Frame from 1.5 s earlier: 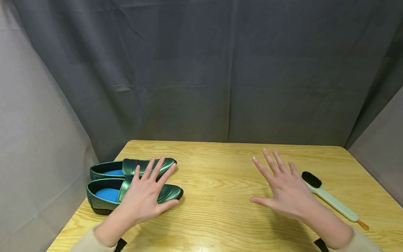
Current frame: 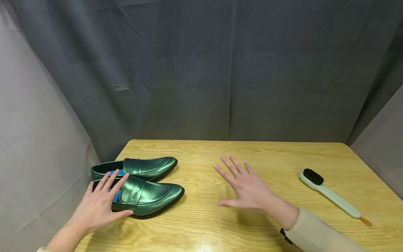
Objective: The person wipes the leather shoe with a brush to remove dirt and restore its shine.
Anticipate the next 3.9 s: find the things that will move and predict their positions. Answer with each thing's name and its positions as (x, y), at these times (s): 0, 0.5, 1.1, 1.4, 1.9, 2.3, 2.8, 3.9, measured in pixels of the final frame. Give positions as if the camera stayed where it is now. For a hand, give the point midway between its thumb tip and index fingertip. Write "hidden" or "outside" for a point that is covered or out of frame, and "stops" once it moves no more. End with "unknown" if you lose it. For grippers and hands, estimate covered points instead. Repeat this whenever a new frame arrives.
shiny green leather loafer: (137, 197) (137, 197) (137, 197) (137, 196) (137, 196) (136, 196) (135, 196) (161, 192)
left hand: (139, 191) (132, 191) (122, 189) (118, 191) (117, 191) (116, 193) (113, 196) (137, 189)

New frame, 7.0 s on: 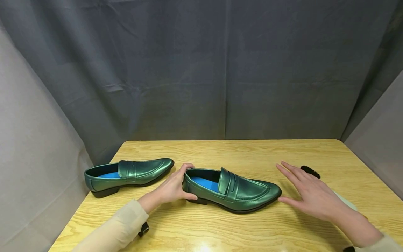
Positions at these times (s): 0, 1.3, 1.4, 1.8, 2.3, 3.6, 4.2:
shiny green leather loafer: (231, 190) (237, 191) (237, 190) (236, 187) stops
pale green shoe brush with black bristles: (339, 197) (339, 197) (339, 197) (339, 197) (339, 197) (339, 197) (325, 189)
right hand: (281, 180) (297, 180) (300, 180) (313, 177) (322, 175) (327, 182) (328, 188)

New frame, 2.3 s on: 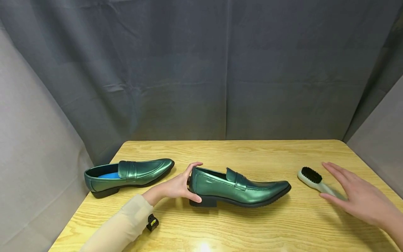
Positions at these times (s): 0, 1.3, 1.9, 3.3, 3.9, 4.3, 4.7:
pale green shoe brush with black bristles: (327, 190) (327, 190) (327, 190) (328, 164) (301, 159) (290, 160) (277, 163)
right hand: (324, 176) (329, 184) (330, 190) (333, 166) (307, 161) (296, 162) (287, 163)

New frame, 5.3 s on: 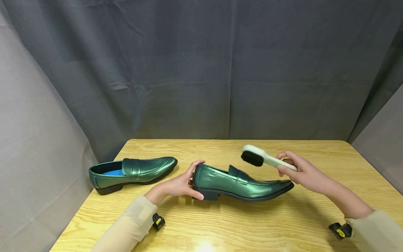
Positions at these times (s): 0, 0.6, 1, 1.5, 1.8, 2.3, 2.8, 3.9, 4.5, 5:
shiny green leather loafer: (241, 185) (240, 185) (240, 185) (236, 188) (237, 190) (235, 187) (240, 185) (240, 184) (223, 175) (241, 184)
pale green shoe brush with black bristles: (271, 160) (266, 161) (251, 163) (226, 173) (218, 179) (216, 170) (225, 164) (231, 165) (223, 184) (237, 162)
right hand: (280, 163) (274, 163) (258, 165) (235, 174) (228, 180) (225, 172) (234, 167) (241, 167) (233, 185) (246, 165)

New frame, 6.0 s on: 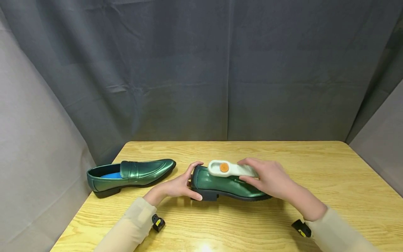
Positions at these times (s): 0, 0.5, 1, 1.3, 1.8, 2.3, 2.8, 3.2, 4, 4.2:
shiny green leather loafer: (239, 186) (238, 188) (229, 177) (239, 186) (233, 179) (239, 187) (239, 188) (234, 180) (228, 175) (236, 182)
pale green shoe brush with black bristles: (234, 169) (235, 176) (233, 188) (246, 164) (237, 190) (246, 174) (246, 177) (241, 192) (248, 187) (244, 196)
right hand: (244, 171) (245, 177) (242, 187) (253, 167) (245, 190) (254, 175) (254, 178) (250, 191) (255, 187) (252, 195)

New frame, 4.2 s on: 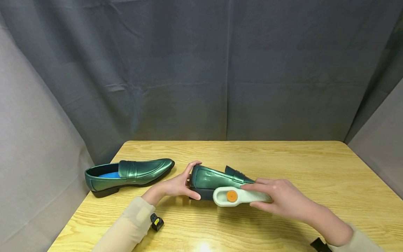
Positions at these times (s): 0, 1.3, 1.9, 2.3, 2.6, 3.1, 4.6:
pale green shoe brush with black bristles: (242, 196) (249, 198) (263, 176) (257, 196) (274, 172) (268, 191) (279, 190)
right hand: (250, 195) (257, 196) (270, 177) (265, 193) (280, 174) (275, 192) (286, 191)

